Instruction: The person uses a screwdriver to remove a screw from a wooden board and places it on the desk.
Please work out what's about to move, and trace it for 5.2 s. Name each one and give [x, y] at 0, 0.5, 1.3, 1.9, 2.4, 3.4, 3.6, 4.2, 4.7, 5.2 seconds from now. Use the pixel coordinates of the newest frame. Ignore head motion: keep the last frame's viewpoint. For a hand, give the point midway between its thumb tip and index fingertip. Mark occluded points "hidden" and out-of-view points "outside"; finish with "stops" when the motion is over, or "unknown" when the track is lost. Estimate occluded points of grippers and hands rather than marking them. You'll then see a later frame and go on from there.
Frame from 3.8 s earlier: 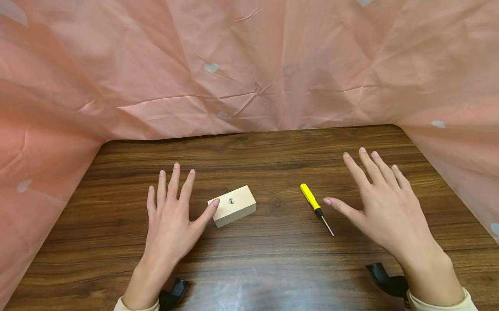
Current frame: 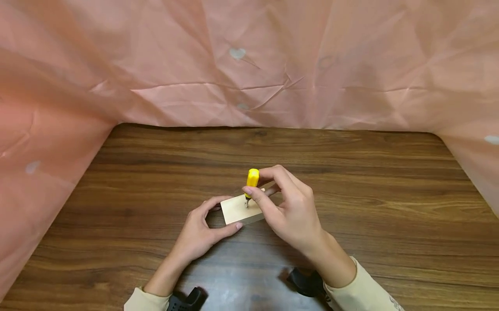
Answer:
right hand: [254, 185] [254, 183] [244, 185] [246, 183] [248, 185] [243, 183] [242, 181] [243, 187] stops

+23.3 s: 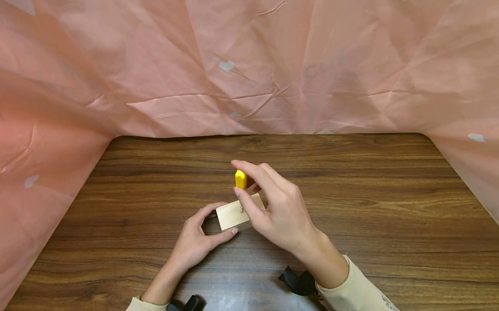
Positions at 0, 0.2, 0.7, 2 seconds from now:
yellow-handled screwdriver: [241, 186] [241, 188] [242, 188] [344, 233]
right hand: [241, 177] [239, 180] [243, 181] [318, 199]

